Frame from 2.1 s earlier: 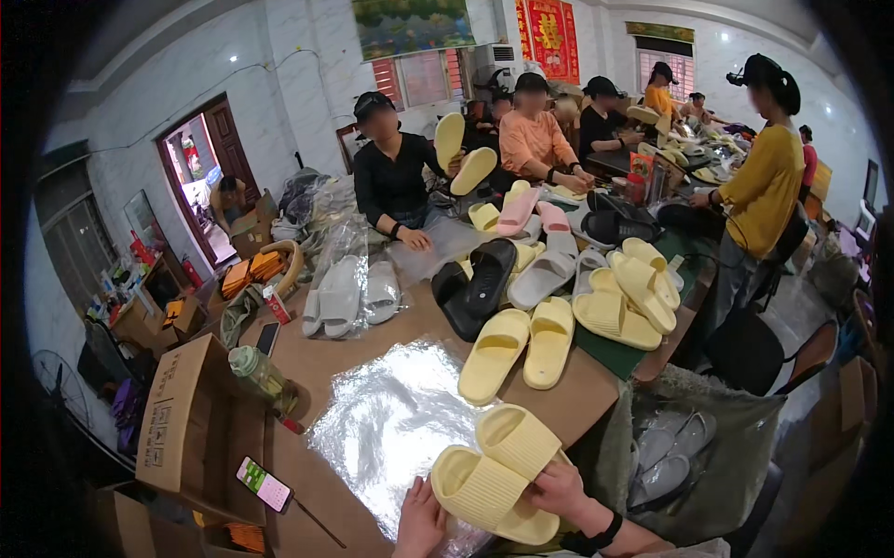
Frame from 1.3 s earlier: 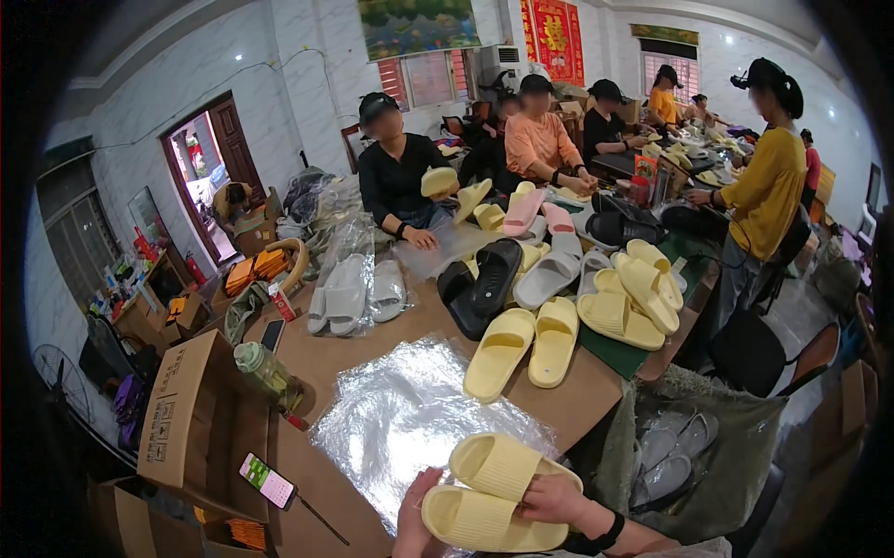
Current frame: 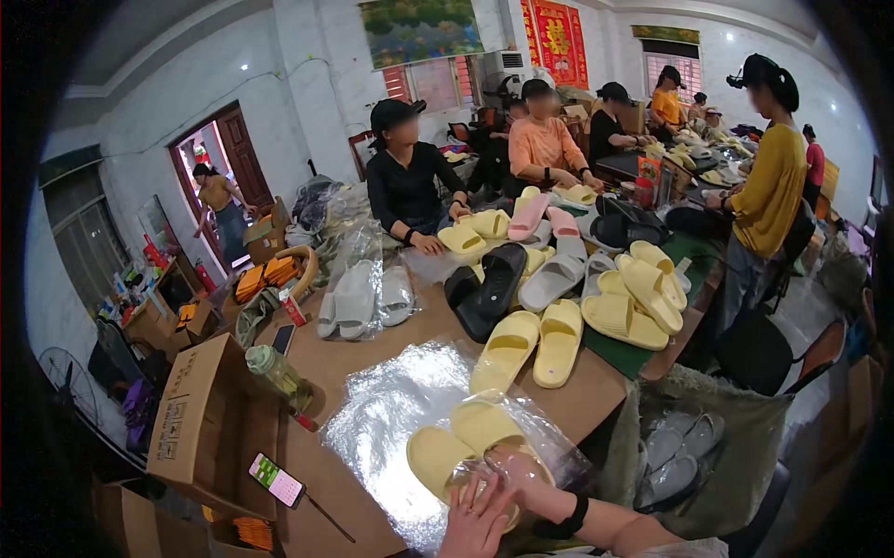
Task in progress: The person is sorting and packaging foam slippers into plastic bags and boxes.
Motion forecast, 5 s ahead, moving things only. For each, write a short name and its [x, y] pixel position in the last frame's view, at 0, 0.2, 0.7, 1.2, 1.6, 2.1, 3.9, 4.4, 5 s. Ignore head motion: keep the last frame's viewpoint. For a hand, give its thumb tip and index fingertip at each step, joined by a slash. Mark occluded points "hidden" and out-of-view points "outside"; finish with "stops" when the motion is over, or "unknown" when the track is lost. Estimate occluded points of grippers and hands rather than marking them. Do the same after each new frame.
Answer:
pair of yellow foam slippers: [475, 458] [467, 442] [467, 443] [466, 442] [463, 444] [465, 447] [654, 443] stops
clear plastic bag: [468, 446] [463, 438] [464, 437] [461, 437] [460, 439] [464, 442] [651, 450] stops
left hand: [503, 515]/[511, 487] [507, 525]/[517, 495] [462, 508]/[449, 474] [448, 496]/[419, 468] [446, 497]/[420, 470] [452, 501]/[420, 472] [449, 497]/[413, 470] [449, 496]/[413, 470] unknown
right hand: [487, 474]/[488, 463] [464, 443]/[477, 444] [498, 499]/[495, 478] [512, 447]/[513, 441] [461, 459]/[480, 439] [460, 452]/[472, 446] [640, 448]/[647, 449] [632, 396]/[634, 388] [499, 406]/[502, 389]

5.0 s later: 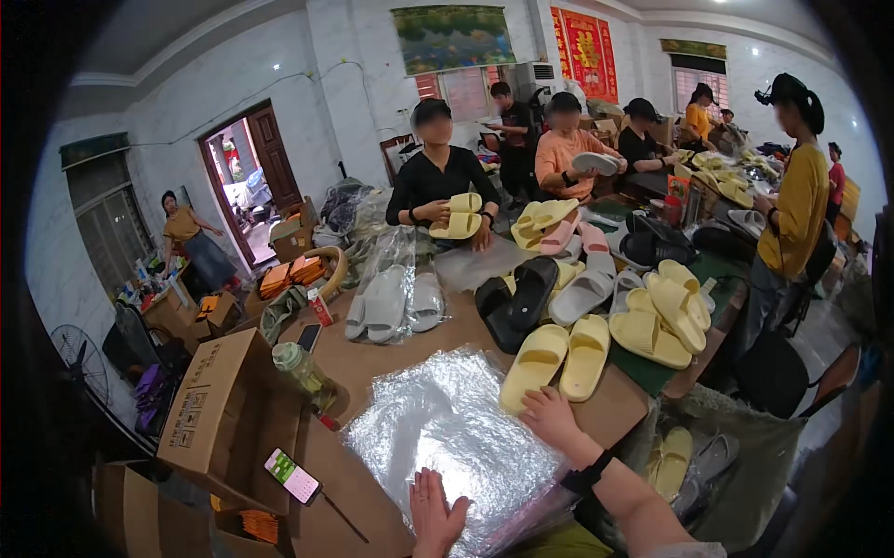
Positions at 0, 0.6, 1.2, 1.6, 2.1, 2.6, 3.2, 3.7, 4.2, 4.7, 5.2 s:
pair of yellow foam slippers: [559, 364] [575, 379] [576, 381] [591, 411] [578, 403] [594, 396] [504, 445] [498, 451] stops
right hand: [521, 417]/[525, 400] [565, 412]/[578, 401] [574, 392]/[583, 382] [599, 425]/[607, 421] [581, 401]/[592, 392] [604, 393]/[610, 394] [524, 450]/[524, 439] [501, 459]/[509, 449] stops

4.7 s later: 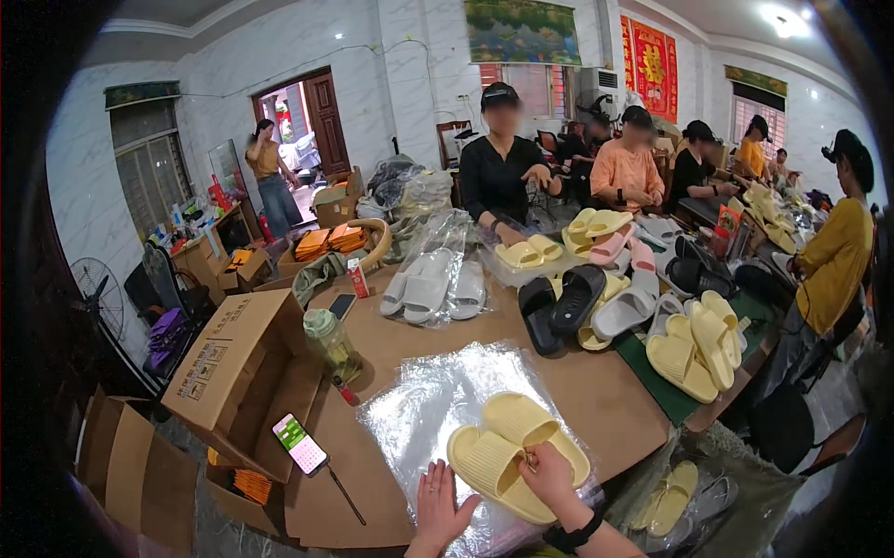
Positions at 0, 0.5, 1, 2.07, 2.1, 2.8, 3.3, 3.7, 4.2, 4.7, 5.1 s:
right hand: [518, 463]/[528, 455] [519, 463]/[529, 454] [519, 465]/[525, 451] [638, 411]/[691, 348] [629, 417]/[682, 352] [521, 465]/[534, 448] [521, 465]/[533, 452] [522, 465]/[534, 451] [519, 465]/[532, 451] [519, 464]/[529, 451] [519, 465]/[525, 454]

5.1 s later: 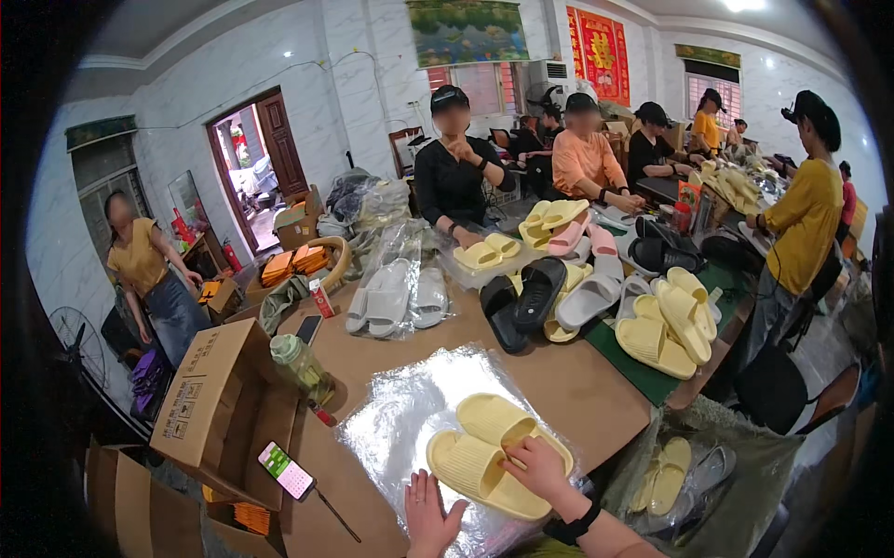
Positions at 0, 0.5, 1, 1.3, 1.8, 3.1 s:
pair of yellow foam slippers: [499, 456] [513, 446] [514, 458] [511, 451] [509, 440] [521, 452]
left hand: [468, 501]/[431, 477] [465, 500]/[431, 476] [475, 493]/[443, 468] [472, 490]/[441, 466] [472, 489]/[441, 465] [329, 472]/[276, 476]
right hand: [503, 464]/[507, 452] [523, 459]/[529, 448] [521, 460]/[533, 451] [523, 455]/[532, 445] [525, 452]/[532, 434] [526, 457]/[535, 447]

